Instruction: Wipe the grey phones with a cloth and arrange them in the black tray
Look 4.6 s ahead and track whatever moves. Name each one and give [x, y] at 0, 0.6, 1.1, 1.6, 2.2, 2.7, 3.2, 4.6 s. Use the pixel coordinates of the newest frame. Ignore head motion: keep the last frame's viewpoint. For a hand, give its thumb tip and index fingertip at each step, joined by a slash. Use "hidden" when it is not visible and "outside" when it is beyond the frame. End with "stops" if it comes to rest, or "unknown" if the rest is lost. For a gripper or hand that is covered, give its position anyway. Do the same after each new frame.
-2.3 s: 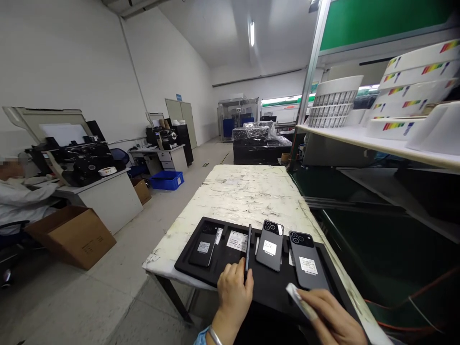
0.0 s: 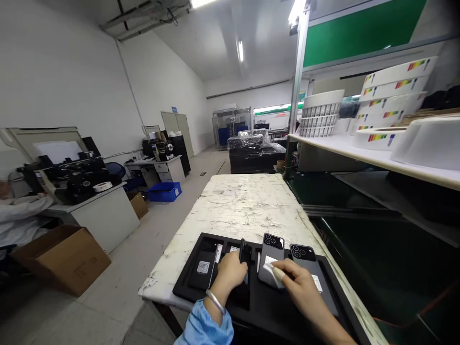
white wiping cloth: [270, 266] [283, 294] [284, 296] [281, 296] [281, 276] [267, 319] [274, 293] [286, 274]
grey phone with white label: [244, 264] [261, 298] [228, 274] [235, 295] [251, 313] [257, 302] [257, 291] [265, 286]
left hand: [243, 266]/[242, 264] [245, 311]/[252, 294] [226, 274]/[225, 267] [232, 282]/[235, 284] [250, 298]/[253, 301] [255, 293]/[260, 306] [254, 287]/[259, 286] [260, 287]/[264, 277]
right hand: [275, 269]/[270, 270] [291, 296]/[283, 292] [291, 296]/[282, 294] [289, 298]/[282, 297] [286, 278]/[279, 273] [284, 331]/[271, 319] [292, 320]/[280, 301] [294, 277]/[288, 270]

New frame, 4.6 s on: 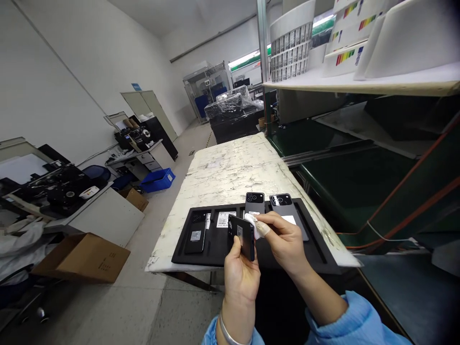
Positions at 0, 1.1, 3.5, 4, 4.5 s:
white wiping cloth: [252, 223] [277, 242] outside [331, 295] [328, 306]
grey phone with white label: [242, 237] [221, 217] stops
left hand: [239, 238]/[240, 230] [215, 209]/[215, 213] unknown
right hand: [259, 224]/[253, 219] [283, 234]/[281, 233] outside [345, 283]/[339, 283] [329, 294]/[319, 279]

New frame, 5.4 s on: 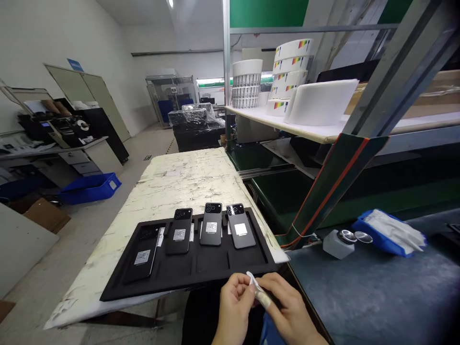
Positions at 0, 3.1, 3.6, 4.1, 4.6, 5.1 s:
white wiping cloth: [253, 283] hidden [210, 241] [151, 251] [142, 268] [170, 213]
grey phone with white label: [142, 254] [138, 256] [132, 255] [121, 254] [111, 246] [122, 247]
left hand: [256, 282]/[254, 286] [129, 259]/[117, 253] [152, 272]/[153, 256] [149, 273]/[151, 255] stops

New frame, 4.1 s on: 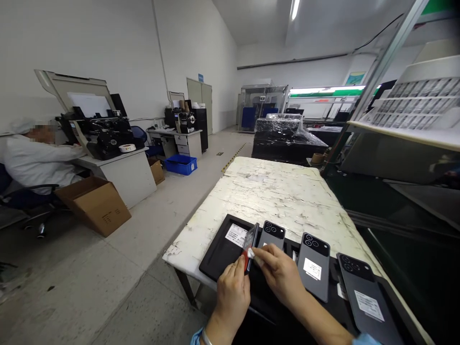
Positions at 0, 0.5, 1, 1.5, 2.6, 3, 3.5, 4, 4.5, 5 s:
white wiping cloth: [251, 253] [246, 268] [266, 221] [278, 256] [287, 250] [279, 251] [313, 273] outside [327, 286] outside
grey phone with white label: [249, 248] [250, 244] [250, 247] [245, 235] [261, 260] [263, 261] [262, 301] [292, 335] outside [294, 324]
left hand: [241, 272]/[246, 255] [242, 272]/[245, 255] [241, 270]/[246, 255] [245, 244]/[242, 238] [246, 273]/[255, 261] [247, 274]/[255, 263] [259, 277]/[256, 262] [292, 313]/[287, 296] [315, 336]/[306, 320] [293, 304]/[285, 298]
right hand: [258, 255]/[249, 249] [255, 271]/[244, 266] [269, 218]/[265, 219] [282, 255]/[275, 257] [293, 251]/[286, 251] [286, 258]/[276, 255] [324, 281]/[313, 271] outside [344, 294]/[327, 285] outside

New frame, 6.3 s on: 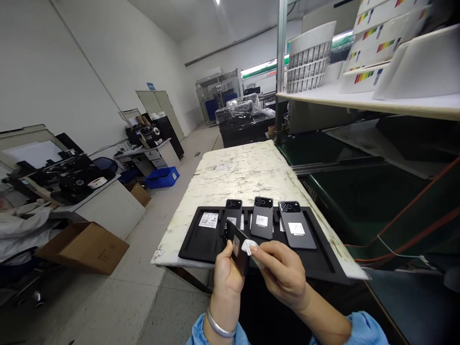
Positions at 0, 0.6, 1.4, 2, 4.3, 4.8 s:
white wiping cloth: [249, 246] [244, 232] [269, 259] [340, 268] [297, 241] [230, 217]
grey phone with white label: [236, 245] [235, 241] [223, 233] [208, 220] [206, 232] [206, 232]
black tray: [252, 240] [252, 240] [252, 240] [252, 240] [248, 252] [244, 251]
left hand: [235, 237]/[237, 239] [232, 235]/[233, 236] [221, 226]/[219, 221] [205, 212]/[203, 209] [237, 262]/[238, 268] [238, 269]/[239, 257]
right hand: [262, 261]/[249, 251] [256, 245]/[246, 236] [281, 270]/[270, 265] [342, 263]/[336, 261] [293, 239]/[291, 238] [232, 216]/[230, 218]

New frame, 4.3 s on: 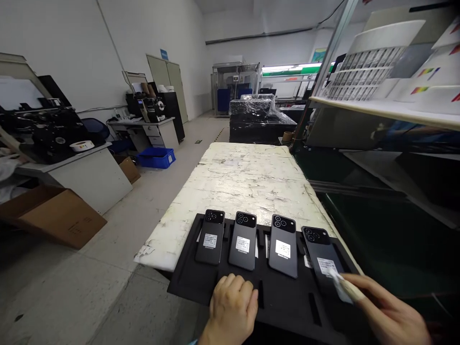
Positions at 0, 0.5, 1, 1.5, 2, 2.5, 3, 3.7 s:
white wiping cloth: [338, 282] [243, 225] [246, 274] [239, 228] [225, 270] [217, 223] [203, 270] [192, 267]
left hand: [251, 289]/[250, 297] [254, 302]/[253, 282] [250, 310]/[252, 299] [249, 308]/[252, 294] [248, 311]/[250, 305] [211, 287]/[219, 281] [203, 285]/[209, 288] [205, 295]/[210, 293]
right hand: [333, 278]/[327, 275] [247, 225]/[243, 227] [251, 262]/[250, 269] [245, 232]/[240, 227] [233, 273]/[228, 277] [223, 223]/[220, 224] [210, 267]/[206, 273] [198, 262]/[195, 269]

